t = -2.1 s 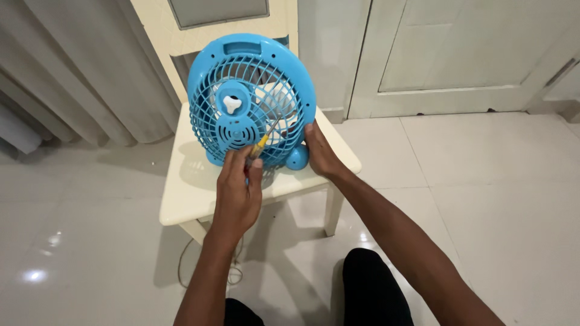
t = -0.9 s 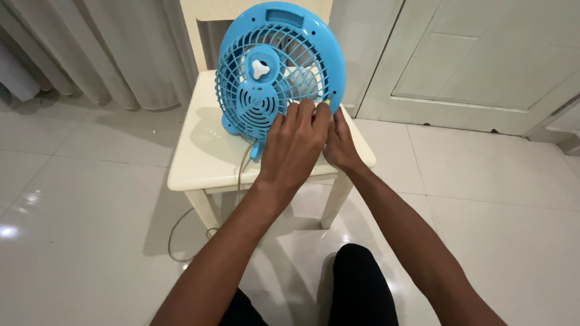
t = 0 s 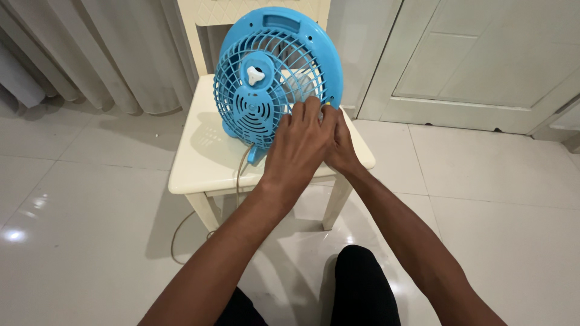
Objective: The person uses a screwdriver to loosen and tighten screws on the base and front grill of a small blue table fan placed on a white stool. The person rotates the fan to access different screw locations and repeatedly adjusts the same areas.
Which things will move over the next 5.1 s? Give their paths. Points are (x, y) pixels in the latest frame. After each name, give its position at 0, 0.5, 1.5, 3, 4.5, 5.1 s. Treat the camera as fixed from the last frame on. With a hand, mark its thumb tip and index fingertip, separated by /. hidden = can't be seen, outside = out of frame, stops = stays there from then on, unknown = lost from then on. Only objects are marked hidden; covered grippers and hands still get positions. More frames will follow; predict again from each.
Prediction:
left hand: (313, 131)/(320, 111) (317, 126)/(321, 111) (309, 132)/(314, 113) (313, 122)/(307, 105) (306, 131)/(313, 105) (304, 131)/(312, 107)
right hand: (309, 130)/(318, 110) (307, 132)/(315, 103) (311, 129)/(323, 97) (313, 128)/(330, 95) stops

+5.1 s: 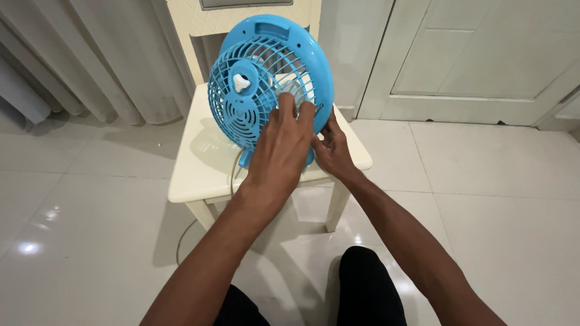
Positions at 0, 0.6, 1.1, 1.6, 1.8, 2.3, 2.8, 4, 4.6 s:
left hand: (296, 138)/(302, 114) (304, 136)/(300, 114) (300, 139)/(306, 113) (301, 141)/(308, 115) (304, 133)/(308, 114) (306, 129)/(306, 111) (311, 122)/(298, 118) (305, 131)/(297, 119) (311, 122)/(297, 120)

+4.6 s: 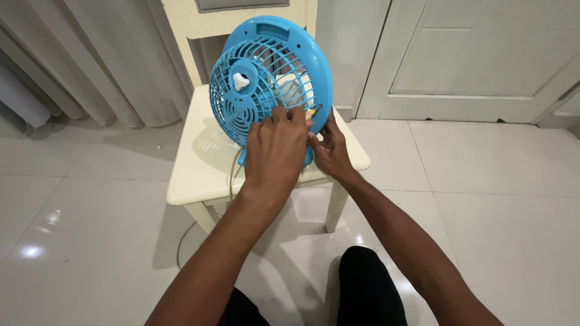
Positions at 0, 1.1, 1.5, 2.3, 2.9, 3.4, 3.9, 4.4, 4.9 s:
small blue table fan: (272, 89) (272, 89) (272, 90) (269, 85) (268, 85) (265, 86) (265, 84) (261, 83) (256, 90)
yellow-handled screwdriver: (309, 114) (306, 114) (305, 113) (294, 117) (290, 125) (293, 127) (291, 124) (248, 130) (219, 105)
left hand: (307, 123)/(293, 121) (301, 130)/(296, 117) (299, 128)/(293, 118) (292, 126)/(279, 124) (288, 138)/(280, 137) (293, 139)/(281, 129) (282, 133)/(279, 138) (246, 149)/(239, 141) (214, 123)/(210, 113)
right hand: (306, 134)/(324, 100) (306, 133)/(325, 99) (305, 134)/(325, 100) (306, 130)/(325, 95) (307, 128)/(324, 91) (313, 119)/(325, 88) (320, 112)/(328, 92) (308, 101)/(315, 80) (291, 77)/(300, 51)

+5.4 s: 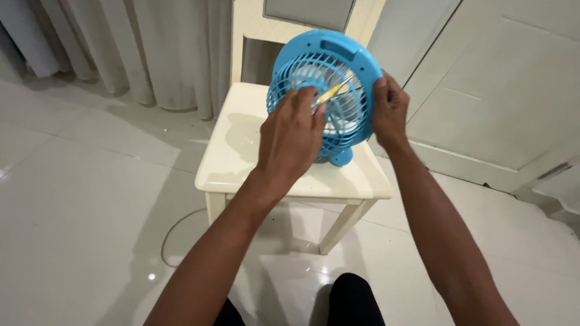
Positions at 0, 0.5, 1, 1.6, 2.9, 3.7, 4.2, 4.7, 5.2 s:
yellow-handled screwdriver: (329, 94) (334, 90) (357, 80) (360, 79) hidden (351, 83) (351, 83) (356, 80) (355, 79)
left hand: (324, 106)/(316, 92) (329, 108)/(321, 96) (345, 100)/(343, 86) (347, 100)/(357, 84) (345, 93)/(345, 84) (341, 100)/(348, 77) (337, 103)/(348, 75) (333, 103)/(346, 74) (331, 106)/(342, 76)
right hand: (380, 78)/(371, 70) (390, 73)/(371, 84) (389, 75)/(371, 71) (381, 79)/(370, 68) (378, 81)/(367, 69) stops

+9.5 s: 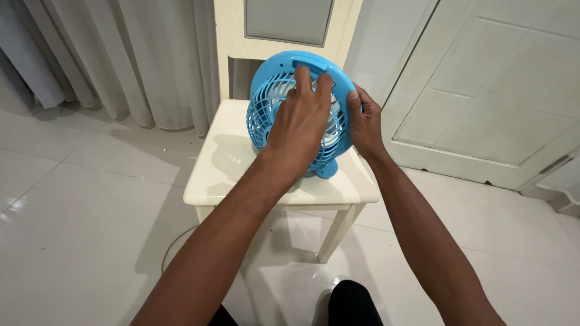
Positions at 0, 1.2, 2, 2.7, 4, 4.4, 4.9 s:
yellow-handled screwdriver: (327, 92) hidden hidden (327, 95) (226, 131) (237, 137) (237, 139)
left hand: (319, 112)/(318, 90) (324, 104)/(320, 88) (322, 108)/(319, 89) (316, 107)/(312, 95) (245, 134)/(236, 145) (252, 150)/(243, 145) (254, 156)/(246, 153)
right hand: (351, 93)/(341, 83) (350, 92)/(341, 83) (352, 92)/(341, 83) (352, 92)/(342, 84) (353, 142)/(339, 131) (334, 141)/(342, 130) (341, 136)/(336, 134)

